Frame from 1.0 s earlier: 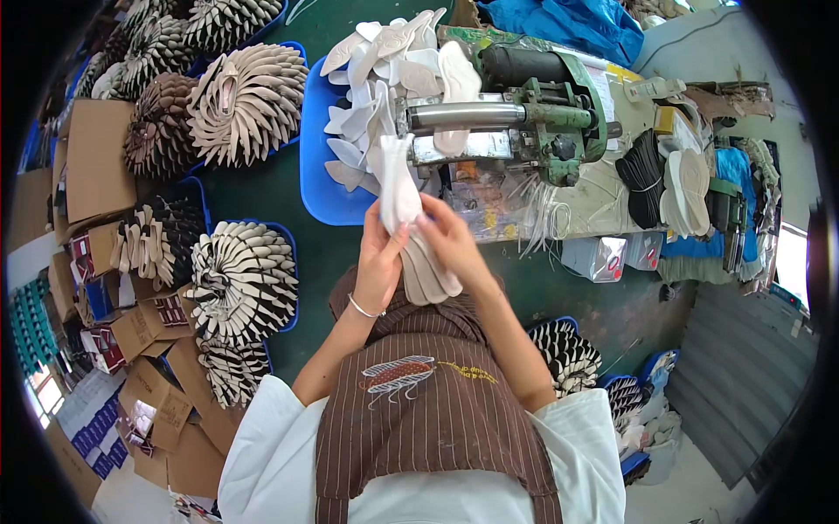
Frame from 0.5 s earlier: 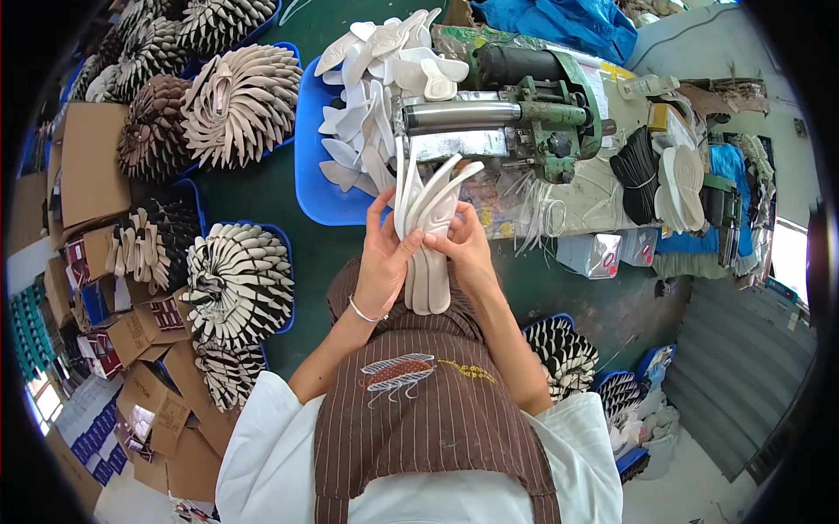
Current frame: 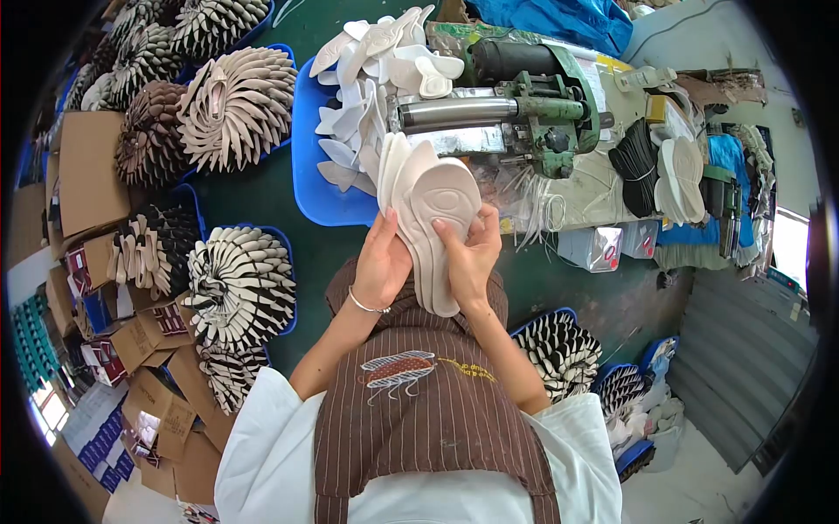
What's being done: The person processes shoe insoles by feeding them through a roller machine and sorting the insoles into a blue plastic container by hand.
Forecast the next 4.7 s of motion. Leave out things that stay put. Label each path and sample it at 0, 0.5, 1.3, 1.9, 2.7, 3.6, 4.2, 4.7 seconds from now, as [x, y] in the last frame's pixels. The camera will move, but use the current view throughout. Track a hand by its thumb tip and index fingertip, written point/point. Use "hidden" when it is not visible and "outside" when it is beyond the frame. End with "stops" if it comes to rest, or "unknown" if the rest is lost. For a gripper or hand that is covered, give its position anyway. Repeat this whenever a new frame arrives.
stack of beige insoles: [431, 223] [477, 219] [396, 190] [616, 203] [583, 193] stops
single beige insole: hidden hidden hidden hidden hidden [390, 204] [323, 262] [300, 217]
left hand: [387, 206]/[409, 187] [335, 199]/[356, 182] [396, 197]/[399, 185] [662, 266]/[660, 245] outside/[497, 509] [371, 315]/[357, 318] [360, 313]/[356, 309] [281, 187]/[283, 176]
right hand: [439, 220]/[460, 205] [492, 208]/[495, 196] [421, 230]/[433, 206] [606, 216]/[603, 215] [557, 235]/[574, 225] [392, 211]/[391, 200] [324, 256]/[322, 248] [297, 203]/[303, 198]

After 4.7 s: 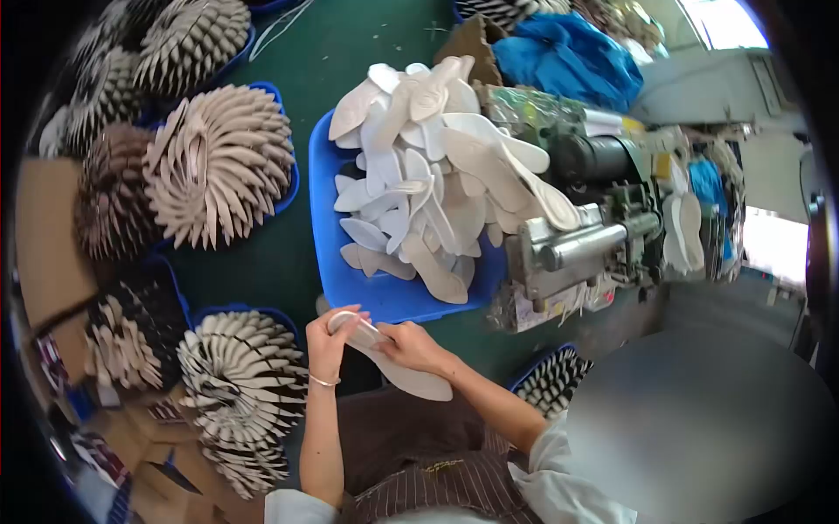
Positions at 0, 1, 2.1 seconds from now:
single beige insole: [391, 359] [606, 345] [648, 277]
left hand: [355, 322]/[347, 301] [490, 418]/[493, 409] [483, 178]/[484, 164]
right hand: [379, 339]/[383, 330] [604, 384]/[584, 381] [648, 292]/[642, 288]

